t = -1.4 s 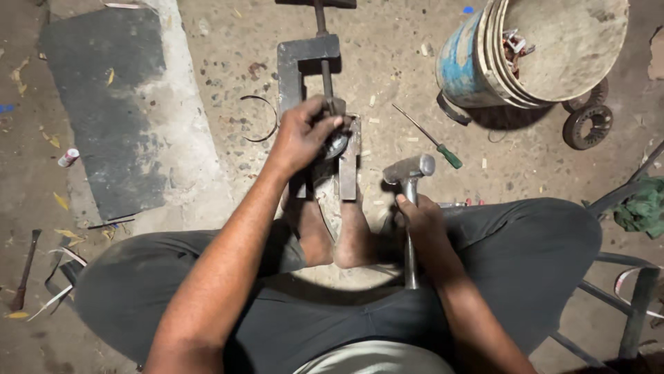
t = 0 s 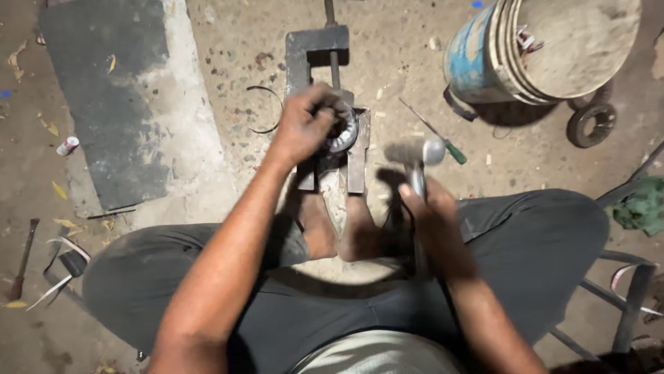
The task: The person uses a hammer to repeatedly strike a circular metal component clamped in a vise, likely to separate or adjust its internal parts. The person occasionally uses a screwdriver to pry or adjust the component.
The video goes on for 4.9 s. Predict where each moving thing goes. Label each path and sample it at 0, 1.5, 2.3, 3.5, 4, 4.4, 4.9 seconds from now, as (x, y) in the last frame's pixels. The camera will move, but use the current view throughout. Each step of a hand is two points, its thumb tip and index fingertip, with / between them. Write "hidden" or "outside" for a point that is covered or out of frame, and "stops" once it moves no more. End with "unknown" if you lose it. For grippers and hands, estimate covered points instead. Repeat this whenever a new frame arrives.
steel hammer: (417, 182) (381, 185) stops
round motor stator with copper windings: (336, 129) (225, 80) (225, 84) (269, 90) (282, 115) (261, 128) (286, 113)
left hand: (334, 113)/(333, 103) (208, 64)/(213, 66) (210, 69)/(223, 74) (247, 74)/(268, 72) (285, 103)/(260, 91) (243, 104)/(255, 118) (275, 97)/(268, 96)
right hand: (406, 187)/(402, 189) (315, 135)/(312, 128) (309, 156)/(309, 147) (544, 90)/(595, 56) (408, 197)/(412, 176) (325, 176)/(326, 162) (306, 149)/(310, 136)

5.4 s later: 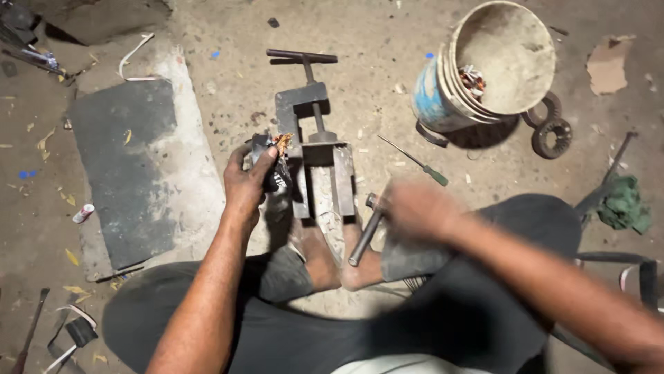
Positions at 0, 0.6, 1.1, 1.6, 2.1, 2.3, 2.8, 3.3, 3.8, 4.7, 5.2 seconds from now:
steel hammer: (370, 223) (370, 223) (370, 223) (371, 230) (391, 207) (408, 147) (382, 114) (386, 138) (388, 184) (402, 207) (388, 208)
round motor stator with copper windings: (272, 164) (313, 164) (314, 170) (320, 166) (319, 165) (321, 168) (320, 161) (322, 164) (320, 164) (329, 165) (327, 163)
left hand: (272, 152)/(256, 145) (335, 183)/(306, 140) (336, 191)/(305, 146) (323, 185)/(296, 151) (303, 149)/(291, 149) (306, 146)/(294, 147) (307, 144)/(296, 147) (310, 145)/(301, 147) (310, 146)/(299, 147) (323, 141)/(318, 137) (330, 140)/(323, 135)
right hand: (391, 212)/(393, 202) (438, 162)/(460, 137) (410, 175)/(419, 157) (369, 225)/(382, 225) (382, 200)/(385, 210) (403, 163)/(402, 169) (384, 134)/(391, 148) (385, 161)/(390, 175) (385, 196)/(391, 209) (401, 212)/(398, 231) (386, 215)/(385, 232)

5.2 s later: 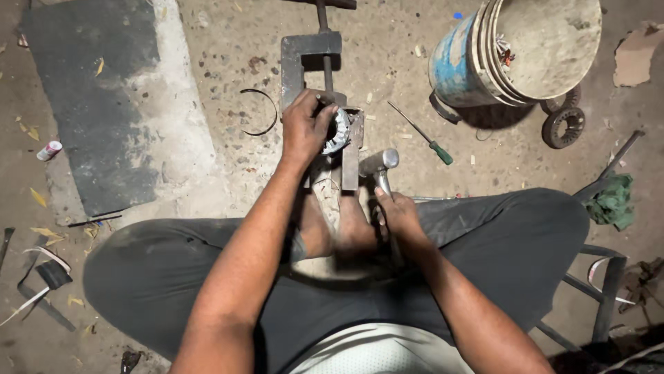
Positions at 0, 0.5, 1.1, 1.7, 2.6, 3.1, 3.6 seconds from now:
steel hammer: (383, 184) (383, 184) (404, 151) (407, 169) (391, 166) (375, 184) (356, 97)
round motor stator with copper windings: (328, 130) (328, 130) (326, 128) (317, 120) (320, 124) (328, 118) (327, 116)
left hand: (334, 104)/(327, 98) (332, 101)/(327, 102) (344, 115)/(341, 102) (343, 116)/(341, 102) (350, 128)/(343, 105) (354, 137)/(342, 94) (353, 138)/(335, 95)
right hand: (380, 191)/(377, 209) (380, 192)/(377, 211) (396, 167)/(395, 171) (400, 178)/(398, 197) (386, 178)/(384, 191) (375, 164)/(387, 154) (399, 8)/(384, 41)

